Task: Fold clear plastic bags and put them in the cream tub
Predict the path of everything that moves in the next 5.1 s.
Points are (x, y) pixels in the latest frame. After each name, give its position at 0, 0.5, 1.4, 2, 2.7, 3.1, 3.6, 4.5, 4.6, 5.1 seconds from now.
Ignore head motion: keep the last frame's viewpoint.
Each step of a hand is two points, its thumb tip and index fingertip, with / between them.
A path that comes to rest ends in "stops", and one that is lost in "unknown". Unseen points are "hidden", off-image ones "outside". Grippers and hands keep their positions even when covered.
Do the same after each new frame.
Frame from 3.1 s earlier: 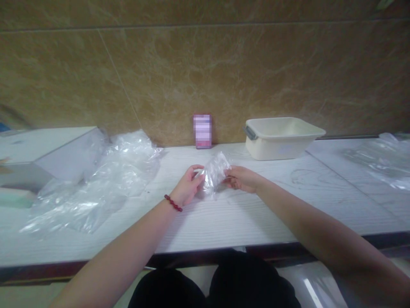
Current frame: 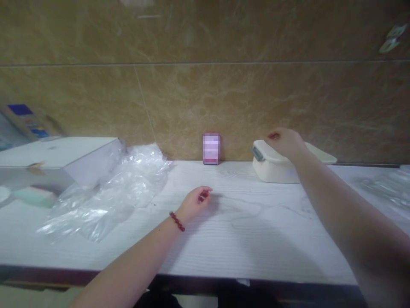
clear plastic bag: hidden hidden (149, 171) (216, 173) (219, 188) (227, 203) (222, 210) (214, 213) (213, 210) (210, 208)
left hand: (209, 197)/(212, 191) (163, 180)/(160, 172) (144, 149)/(143, 151) (205, 171)/(206, 173) (199, 174)/(209, 177) (212, 195)/(213, 176) (214, 190)/(209, 175) (212, 183)/(212, 186) (209, 181)/(209, 184) (200, 172)/(198, 183)
right hand: (266, 140)/(268, 140) (240, 178)/(240, 179) (238, 180)/(237, 181) (238, 176)/(233, 176) (234, 185)/(234, 184) (230, 188)/(233, 189) (232, 184)/(228, 189) (236, 178)/(231, 185) (237, 178)/(233, 184) (239, 178)/(238, 182)

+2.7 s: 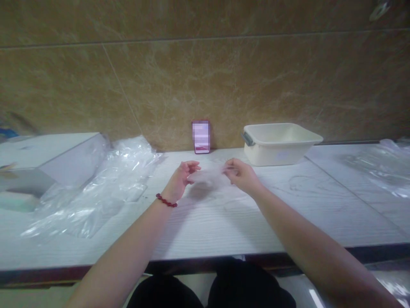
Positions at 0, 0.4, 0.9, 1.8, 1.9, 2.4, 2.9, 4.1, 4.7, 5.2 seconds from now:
clear plastic bag: (209, 175) (216, 188) (213, 195) (205, 199) (204, 196) (201, 195) (207, 190) (209, 144) (205, 164) (205, 181)
left hand: (187, 162)/(198, 165) (200, 181)/(202, 163) (204, 177)/(199, 163) (201, 171)/(202, 174) (198, 168)/(199, 171) (188, 160)/(187, 171) (197, 173)/(193, 155) (198, 133)/(195, 133) (194, 170)/(196, 170) (188, 201)/(189, 204)
right hand: (223, 170)/(224, 170) (219, 173)/(223, 175) (221, 170)/(218, 176) (225, 163)/(221, 171) (226, 164)/(223, 169) (228, 163)/(228, 167) (224, 165)/(225, 171) (215, 119)/(216, 125) (220, 172)/(218, 174) (217, 210)/(215, 208)

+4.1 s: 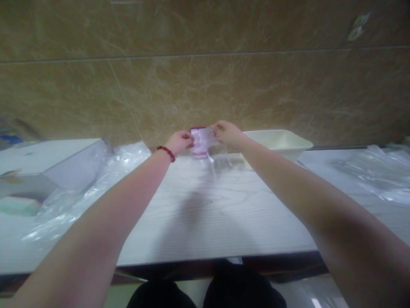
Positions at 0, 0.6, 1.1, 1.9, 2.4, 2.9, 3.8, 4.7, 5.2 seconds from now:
clear plastic bag: (206, 151) (202, 169) (202, 186) (196, 186) (200, 184) (202, 182) (204, 191) (200, 191) (200, 196)
left hand: (196, 140)/(193, 140) (192, 175)/(193, 176) (186, 205)/(187, 208) (217, 216)/(222, 202) (218, 219)/(228, 210) (212, 215)/(220, 205) (193, 199)/(200, 181) (173, 184)/(168, 186) (175, 181)/(175, 184)
right hand: (212, 128)/(212, 133) (216, 177)/(214, 178) (213, 214)/(212, 211) (206, 190)/(199, 184) (213, 174)/(208, 166) (218, 165)/(218, 157) unknown

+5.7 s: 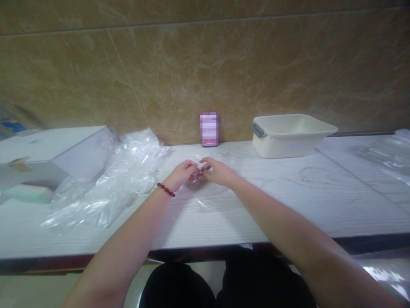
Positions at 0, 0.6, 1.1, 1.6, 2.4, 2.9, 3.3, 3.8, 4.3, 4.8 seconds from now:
clear plastic bag: (213, 185) (213, 185) (216, 184) (216, 184) (218, 184) (223, 180) (223, 180) (221, 177) (226, 177) (227, 176)
left hand: (198, 166)/(197, 169) (197, 185)/(197, 180) (201, 187)/(202, 177) (200, 190)/(201, 177) (199, 191)/(200, 177) (201, 181)/(201, 170) (203, 181)/(204, 171) (209, 169)/(211, 165) (226, 158)/(227, 160) (221, 162)/(218, 158)
right hand: (204, 175)/(199, 163) (212, 176)/(209, 177) (215, 176)/(212, 178) (218, 174)/(213, 177) (219, 182)/(215, 176) (245, 156)/(243, 155) (242, 158)/(242, 159) (234, 160)/(232, 156) (229, 164)/(228, 160) (240, 164)/(236, 164)

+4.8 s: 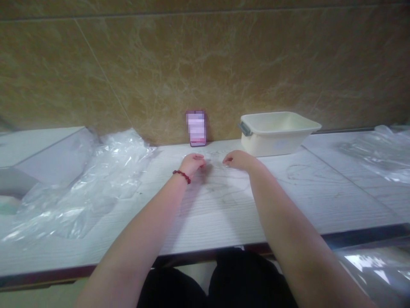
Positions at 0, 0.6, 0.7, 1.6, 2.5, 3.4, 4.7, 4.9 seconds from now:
left hand: (208, 162)/(205, 158) (209, 164)/(210, 160) (208, 164)/(210, 161) (212, 162)/(211, 164) (205, 167)/(205, 166) (204, 167)/(203, 165) (199, 167)/(199, 169) (204, 167)/(203, 163)
right hand: (227, 163)/(224, 164) (221, 171)/(218, 163) (219, 167)/(216, 162) (215, 158)/(213, 160) (221, 159)/(215, 160) (223, 170)/(218, 165) (223, 175)/(217, 164) (223, 175)/(217, 164)

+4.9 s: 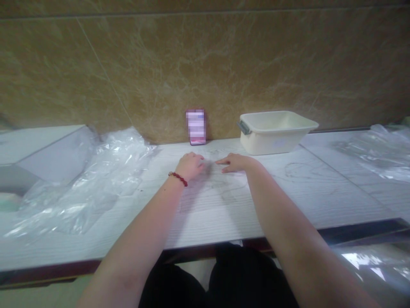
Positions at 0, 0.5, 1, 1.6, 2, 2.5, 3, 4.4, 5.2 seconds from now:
clear plastic bag: (212, 175) (212, 175) (210, 176) (206, 181) (207, 180) (206, 175) (205, 182) (205, 179) (211, 180)
left hand: (204, 165)/(203, 161) (204, 170)/(206, 168) (200, 172)/(204, 168) (198, 179)/(203, 174) (198, 175)/(202, 172) (187, 209)/(200, 178) (189, 197)/(202, 193) (189, 170)/(185, 167) (212, 192)/(211, 179)
right hand: (222, 173)/(216, 162) (223, 172)/(216, 160) (225, 163)/(215, 160) (235, 202)/(224, 197) (230, 190)/(225, 190) (230, 178)/(226, 177) (226, 194)/(213, 187) (214, 171)/(216, 166) (217, 168)/(218, 168)

